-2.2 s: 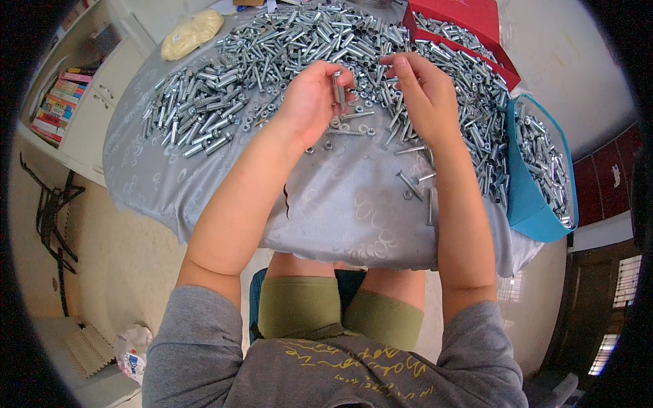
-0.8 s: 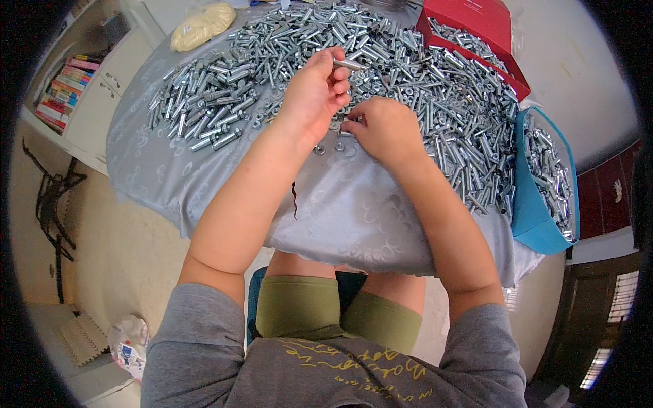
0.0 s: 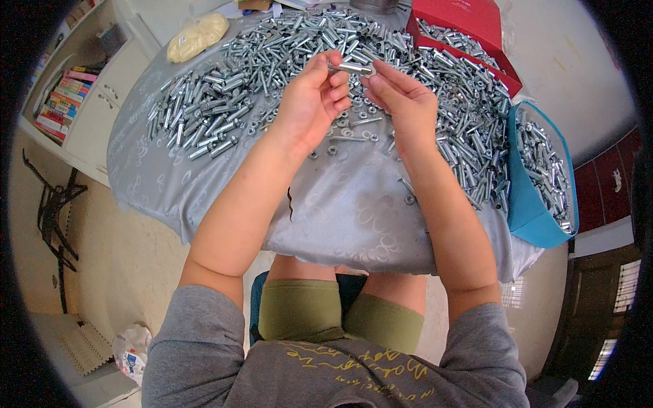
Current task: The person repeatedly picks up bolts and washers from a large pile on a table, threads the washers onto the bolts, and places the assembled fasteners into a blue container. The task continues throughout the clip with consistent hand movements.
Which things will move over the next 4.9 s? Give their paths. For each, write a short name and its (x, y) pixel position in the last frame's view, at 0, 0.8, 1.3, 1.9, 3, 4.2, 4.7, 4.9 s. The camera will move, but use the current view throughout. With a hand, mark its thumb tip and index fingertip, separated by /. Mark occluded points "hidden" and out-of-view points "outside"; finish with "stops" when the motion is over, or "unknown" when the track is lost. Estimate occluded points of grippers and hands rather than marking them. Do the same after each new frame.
steel sleeve anchor bolt: (350, 68) (354, 69) (356, 73) (348, 56) (334, 53) (330, 50) (336, 57) (348, 66)
left hand: (324, 57)/(339, 62) (328, 57)/(344, 59) (332, 59)/(349, 65) (321, 49)/(333, 48) (309, 46)/(322, 46) (307, 43)/(320, 43) (315, 49)/(328, 50) (323, 55)/(338, 57)
right hand: (375, 77)/(376, 64) (380, 79)/(377, 62) (373, 77)/(366, 71) (387, 72)/(376, 84) (359, 118)/(367, 119) (361, 130)/(362, 126) (380, 73)/(376, 81) (383, 68)/(374, 77)

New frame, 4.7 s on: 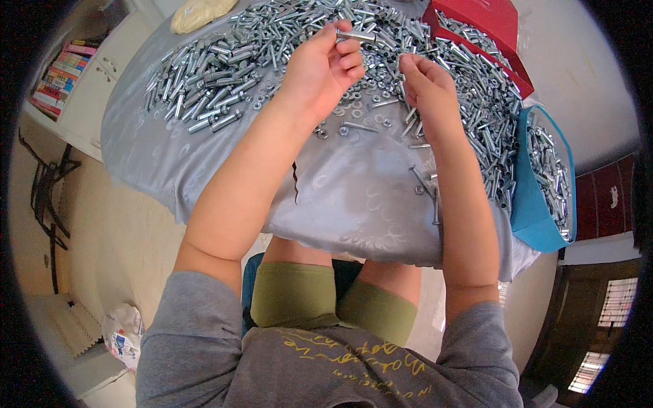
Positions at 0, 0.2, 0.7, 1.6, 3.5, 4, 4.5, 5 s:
steel sleeve anchor bolt: (358, 36) (369, 47) (371, 46) (372, 53) stops
small lock washer: (401, 56) (397, 56) (396, 53) (387, 63) hidden hidden hidden hidden
left hand: (336, 25)/(351, 28) (344, 32)/(359, 36) (347, 33)/(362, 35) (351, 34)/(367, 41) (350, 36)/(363, 40) (349, 41)/(362, 46) (351, 42)/(364, 47) (349, 40)/(358, 45)
right hand: (401, 58)/(395, 66) (405, 53)/(394, 61) (403, 52)/(393, 62) (391, 66)/(394, 70) (413, 53)/(401, 47) (400, 60)/(387, 54) (393, 67)/(385, 60) (403, 71)/(405, 60)

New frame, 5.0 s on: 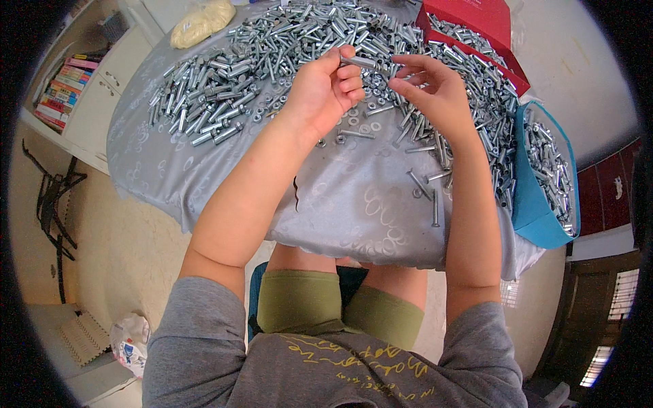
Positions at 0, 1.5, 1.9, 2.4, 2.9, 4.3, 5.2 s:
steel sleeve anchor bolt: (364, 63) (377, 67) (377, 70) hidden hidden hidden hidden
steel hex nut: (393, 69) (399, 74) (398, 82) hidden hidden hidden hidden
left hand: (341, 50)/(350, 55) (354, 50)/(365, 57) (355, 50)/(374, 59) (339, 53)/(351, 60) (341, 56)/(350, 62) (341, 51)/(352, 57) (358, 56)/(363, 80)
right hand: (395, 78)/(396, 66) (398, 73)/(407, 79) (384, 81)/(392, 78) (527, 87)/(514, 76) (453, 77)/(457, 77) (403, 59)/(408, 54) (389, 64)/(380, 58)

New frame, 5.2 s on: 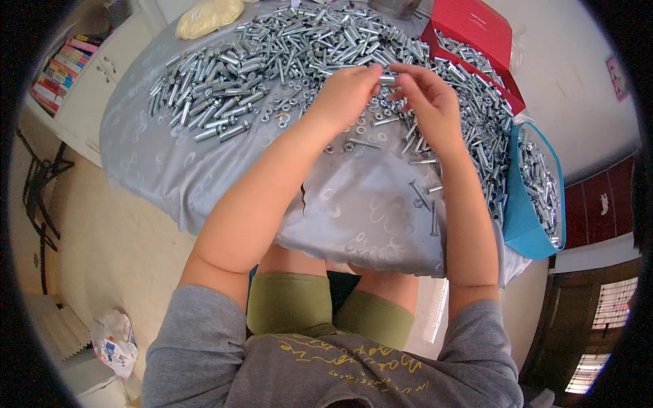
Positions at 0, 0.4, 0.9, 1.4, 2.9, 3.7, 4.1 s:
steel anchor sleeve: (387, 80) (347, 56) (351, 65) (349, 78) (400, 94) (368, 80) (354, 74)
steel bolt: (386, 121) (386, 121) (386, 121) hidden (415, 81) (371, 74) (352, 72)
left hand: (375, 67)/(375, 90) (342, 52)/(355, 61) (345, 65)/(357, 66) (358, 69)/(362, 71) (406, 104)/(383, 112) (393, 76)/(385, 111) (345, 46)/(359, 78)
right hand: (403, 79)/(394, 71) (402, 107)/(402, 101) (396, 115)/(400, 110) (387, 127)/(389, 121) (432, 76)/(426, 61) (417, 82)/(394, 76) (405, 92)/(401, 91)

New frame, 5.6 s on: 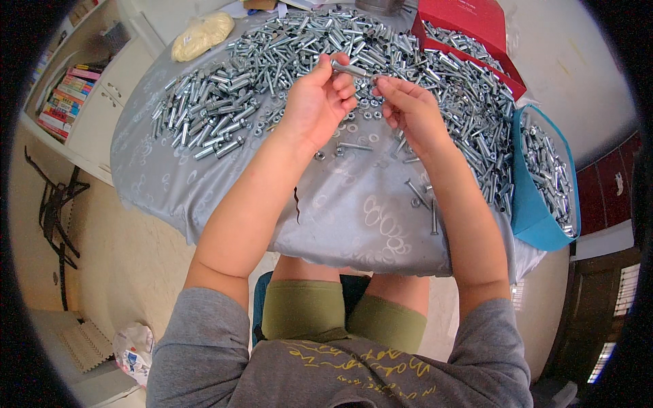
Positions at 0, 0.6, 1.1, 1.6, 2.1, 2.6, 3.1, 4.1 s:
steel anchor sleeve: (354, 70) (353, 75) (352, 73) (359, 76) (332, 58) (331, 56) (321, 51) (316, 50)
steel bolt: (353, 70) (353, 75) (352, 73) (358, 76) (332, 58) (331, 56) (321, 51) (316, 50)
left hand: (326, 57)/(346, 64) (327, 59)/(347, 65) (325, 58)/(344, 64) (331, 61)/(351, 67) (309, 50)/(327, 51) (307, 46)/(325, 48) (295, 42)/(315, 43) (291, 41)/(311, 41)
right hand: (383, 82)/(374, 83) (379, 85)/(366, 78) (381, 86)/(368, 75) (377, 88)/(371, 84) (394, 84)/(396, 91) (363, 123)/(362, 117) (353, 130)/(350, 123) (349, 148)/(348, 139)

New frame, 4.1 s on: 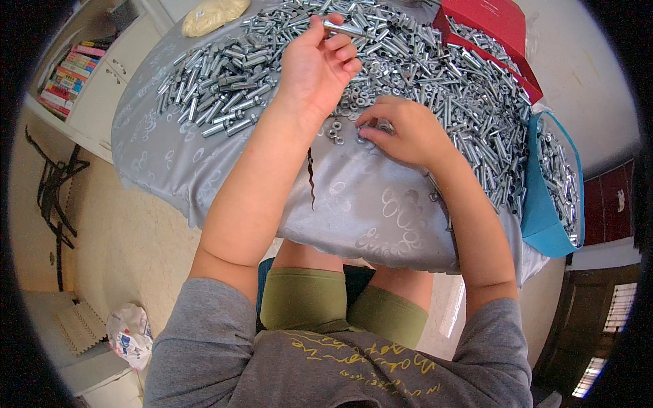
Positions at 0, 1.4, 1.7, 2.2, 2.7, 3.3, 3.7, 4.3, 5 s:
steel anchor sleeve: (345, 30) hidden (349, 31) (352, 34) (382, 51) (379, 52) (383, 53) (392, 59) (377, 50)
steel bolt: (345, 30) hidden (349, 31) (352, 34) (382, 51) (379, 52) (383, 53) (392, 59) (377, 50)
right hand: (369, 135)/(368, 125) (385, 100)/(381, 88) (374, 101)/(371, 98) (365, 104)/(367, 101) (410, 67)/(402, 65) (410, 66)/(402, 63) (410, 66)/(406, 63) (409, 73)/(410, 78) (406, 120)/(412, 115)

